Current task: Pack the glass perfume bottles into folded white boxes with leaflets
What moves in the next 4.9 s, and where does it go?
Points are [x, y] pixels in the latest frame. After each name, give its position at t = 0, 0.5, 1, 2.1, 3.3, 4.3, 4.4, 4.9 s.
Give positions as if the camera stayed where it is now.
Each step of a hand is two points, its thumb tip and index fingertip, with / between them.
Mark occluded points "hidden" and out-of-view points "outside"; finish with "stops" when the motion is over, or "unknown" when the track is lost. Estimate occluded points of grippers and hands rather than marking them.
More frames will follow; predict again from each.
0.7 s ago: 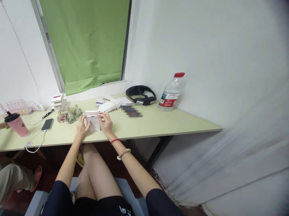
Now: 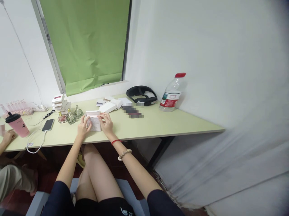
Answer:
right hand: [99, 117]/[97, 117] [98, 117]/[99, 116] [95, 119]/[95, 118] [94, 119]/[93, 118] [95, 119]/[96, 114] [99, 118]/[95, 116] stops

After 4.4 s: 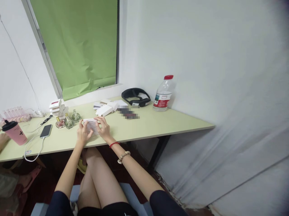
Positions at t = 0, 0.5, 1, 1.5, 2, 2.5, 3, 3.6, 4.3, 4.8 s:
white printed perfume box: [91, 126] [90, 127] [90, 128] [92, 127] [92, 124] [92, 122] [102, 119] [97, 119] [97, 119] [96, 116]
left hand: [90, 129]/[88, 122] [91, 131]/[88, 123] [89, 129]/[88, 123] [89, 129]/[89, 123] [89, 129]/[88, 121] [87, 128]/[84, 119] [87, 130]/[88, 130] [87, 130]/[88, 130] [89, 133]/[88, 129] [92, 133]/[91, 131]
right hand: [97, 122]/[93, 119] [97, 122]/[93, 120] [97, 123]/[92, 122] [97, 122]/[93, 122] [93, 125]/[93, 121] [93, 126]/[96, 116] [100, 123]/[106, 114] [94, 126]/[102, 117] [94, 129]/[100, 124] [96, 122]/[100, 123]

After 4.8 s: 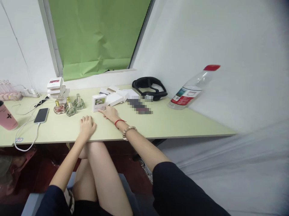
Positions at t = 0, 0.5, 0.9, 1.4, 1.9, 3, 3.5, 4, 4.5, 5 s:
white printed perfume box: [99, 103] [91, 95] [89, 93] [87, 90] stops
plain white folding cardboard insert: [114, 98] [114, 98] [114, 98] [114, 98] [114, 98] [106, 99] [96, 103] [96, 104] [97, 102] [98, 99]
left hand: [93, 123]/[92, 120] [94, 124]/[93, 122] [97, 123]/[95, 124] [101, 110]/[97, 114] [102, 110]/[99, 115] [92, 114]/[88, 117] [92, 114]/[88, 117] [92, 114]/[88, 117] [92, 114]/[88, 117] [92, 110]/[91, 100]
right hand: [99, 110]/[102, 111] [94, 102]/[97, 103] [91, 99]/[93, 99] [87, 101]/[86, 100] [86, 103]/[84, 100] [103, 104]/[104, 97] [94, 111]/[90, 104] [98, 112]/[92, 104] [97, 108]/[93, 102] [99, 101]/[97, 97]

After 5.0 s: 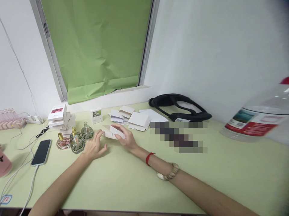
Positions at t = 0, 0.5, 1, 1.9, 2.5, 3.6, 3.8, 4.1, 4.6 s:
plain white folding cardboard insert: [114, 133] [113, 134] [109, 138] [107, 138] [112, 140] [106, 139] [107, 140] [112, 144] [114, 144]
left hand: [106, 144]/[104, 131] [107, 144]/[103, 128] [112, 151]/[101, 129] [110, 149]/[100, 131] [107, 148]/[101, 132] [105, 143]/[99, 130] [110, 148]/[99, 130] [111, 156]/[105, 134] [111, 158]/[107, 134]
right hand: [114, 133]/[111, 127] [117, 131]/[113, 124] [113, 136]/[109, 124] [110, 136]/[105, 134] [113, 137]/[105, 138] [110, 137]/[105, 136] unknown

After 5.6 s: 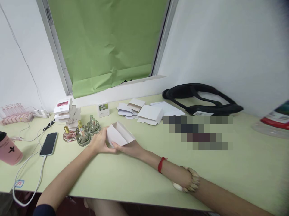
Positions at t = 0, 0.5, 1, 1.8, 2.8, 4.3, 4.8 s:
plain white folding cardboard insert: [120, 136] [117, 132] [114, 131] [117, 132] [117, 131] [120, 135] [118, 136]
left hand: [116, 149]/[112, 126] [117, 143]/[108, 124] [116, 140]/[105, 121] [115, 141]/[107, 123] [118, 144]/[107, 123] [118, 148]/[113, 125] [116, 145]/[112, 126]
right hand: [111, 142]/[111, 132] [124, 130]/[115, 129] [119, 129]/[112, 129] [122, 128]/[116, 134] [122, 130]/[116, 133] [126, 130]/[121, 119] [123, 127]/[120, 119]

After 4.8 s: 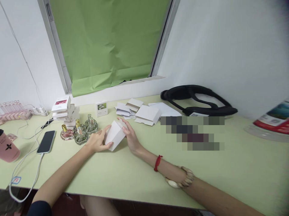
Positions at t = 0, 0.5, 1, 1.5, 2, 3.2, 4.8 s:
plain white folding cardboard insert: [115, 135] [115, 135] [119, 135] [117, 130] [115, 129] [112, 130] [122, 129]
left hand: [113, 144]/[110, 126] [113, 145]/[110, 126] [117, 152]/[113, 128] [116, 147]/[110, 123] [108, 139]/[105, 121] [106, 138]/[104, 122] [110, 140]/[125, 136]
right hand: [120, 126]/[117, 119] [119, 126]/[115, 120] [127, 120]/[115, 120] [128, 121]/[116, 121] [121, 126]/[116, 128] unknown

